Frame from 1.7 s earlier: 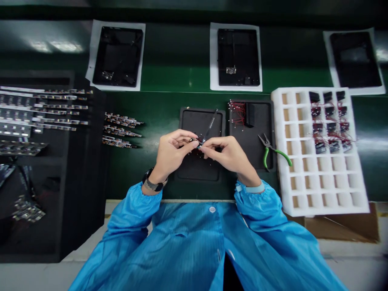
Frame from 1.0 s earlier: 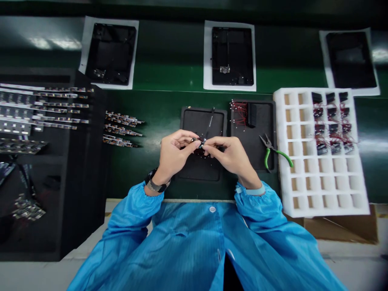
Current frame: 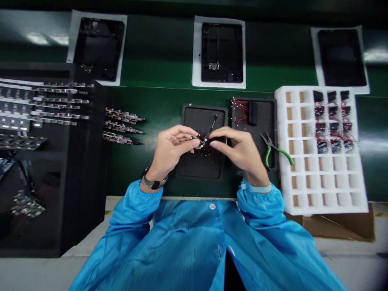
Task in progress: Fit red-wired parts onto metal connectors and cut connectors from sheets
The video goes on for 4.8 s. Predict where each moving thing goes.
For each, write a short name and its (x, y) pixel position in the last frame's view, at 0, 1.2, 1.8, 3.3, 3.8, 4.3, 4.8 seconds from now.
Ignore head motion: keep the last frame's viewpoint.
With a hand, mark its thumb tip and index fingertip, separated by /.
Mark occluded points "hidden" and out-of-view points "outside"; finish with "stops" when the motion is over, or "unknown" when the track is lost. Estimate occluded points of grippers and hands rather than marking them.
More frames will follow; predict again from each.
small metal connector with ribbon cable: (202, 142) (175, 135) (177, 135) (202, 150) (201, 153) (202, 159) (202, 157)
left hand: (199, 140)/(195, 135) (177, 128)/(174, 118) (182, 131)/(179, 121) (202, 150)/(206, 147) (200, 152)/(205, 149) (202, 157)/(206, 154) (203, 158)/(204, 155)
right hand: (211, 143)/(209, 142) (209, 147)/(206, 147) (209, 148)/(210, 148) (205, 153)/(205, 156) (204, 154)/(203, 157) (204, 160)/(204, 162) (214, 153)/(211, 151)

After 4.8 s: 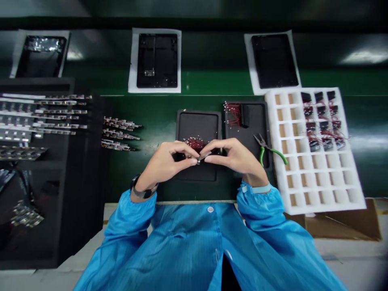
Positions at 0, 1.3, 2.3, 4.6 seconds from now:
small metal connector with ribbon cable: (199, 160) (208, 80) stops
green-handled pliers: (265, 147) (265, 147) (265, 147) (275, 148)
narrow strip of metal connectors: (21, 154) (21, 154) (7, 155) (161, 195)
left hand: (197, 160)/(198, 158) (223, 57)/(221, 59) (49, 147)/(46, 143) (155, 177)/(166, 177)
right hand: (207, 155)/(205, 154) (252, 126)/(249, 135) (226, 134)/(224, 133) (278, 160)/(262, 156)

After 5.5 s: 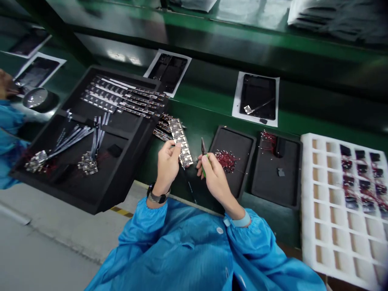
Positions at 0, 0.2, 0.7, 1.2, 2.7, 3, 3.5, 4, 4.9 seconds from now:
green-handled pliers: (204, 158) (198, 164) (198, 163) (197, 164) (203, 156) (200, 156) (198, 162) (199, 150) (202, 146)
narrow strip of metal connectors: (181, 143) (178, 136) (182, 136) (181, 136) (185, 132) (189, 135) (189, 136) (193, 129) (193, 129)
left hand: (183, 142)/(183, 145) (178, 136)/(179, 139) (183, 137)/(183, 140) (181, 138)/(182, 141) (183, 136)/(185, 143) (188, 138)/(188, 144) (188, 138)/(189, 147) (191, 130)/(191, 132) (193, 123)/(190, 132)
right hand: (202, 156)/(198, 162) (199, 166)/(194, 171) (200, 166)/(196, 173) (198, 166)/(194, 173) (202, 158)/(197, 163) (199, 157)/(196, 166) (199, 154)/(195, 165) (201, 149)/(197, 157) (203, 144)/(200, 155)

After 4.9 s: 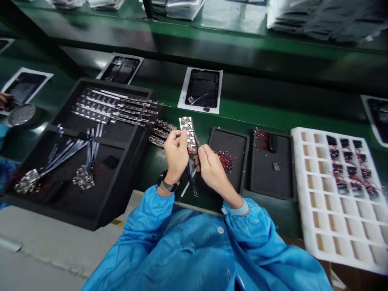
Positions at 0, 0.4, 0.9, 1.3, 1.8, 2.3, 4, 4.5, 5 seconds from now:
green-handled pliers: (198, 149) (196, 158) (197, 147) (198, 148) (197, 156) (247, 151) hidden hidden (306, 183)
narrow strip of metal connectors: (188, 133) (187, 133) (187, 138) (189, 139) (190, 138) (191, 152) (182, 139) stops
large sheet of metal connectors: (100, 117) (100, 117) (100, 117) (100, 117) (100, 117) (100, 117) (100, 117) (62, 92) outside
left hand: (187, 128)/(186, 136) (183, 121)/(185, 133) (184, 127)/(184, 139) (185, 128)/(187, 139) (188, 129)/(188, 140) (190, 144)/(186, 145) (91, 124)/(88, 122) unknown
right hand: (199, 147)/(197, 158) (198, 148)/(192, 158) (197, 145)/(196, 155) (198, 146)/(197, 157) (198, 143)/(195, 154) (253, 147)/(241, 154) unknown

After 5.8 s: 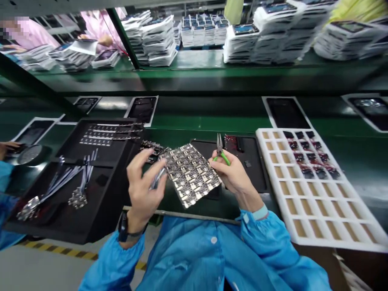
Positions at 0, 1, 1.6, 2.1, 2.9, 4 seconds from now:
green-handled pliers: (220, 153) (202, 173) (201, 172) (200, 180) (199, 177) (194, 165)
large sheet of metal connectors: (190, 174) (174, 158) (171, 159) (173, 159) (178, 164) (175, 170)
left hand: (163, 174)/(160, 165) (177, 157)/(173, 154) (174, 159)/(170, 156) (174, 159)/(172, 155) (178, 164)/(177, 159) (170, 160)/(172, 160)
right hand: (210, 164)/(213, 157) (205, 176)/(202, 183) (202, 176)/(202, 180) (201, 174)/(197, 183) (198, 169)/(197, 181) (195, 164)/(197, 175)

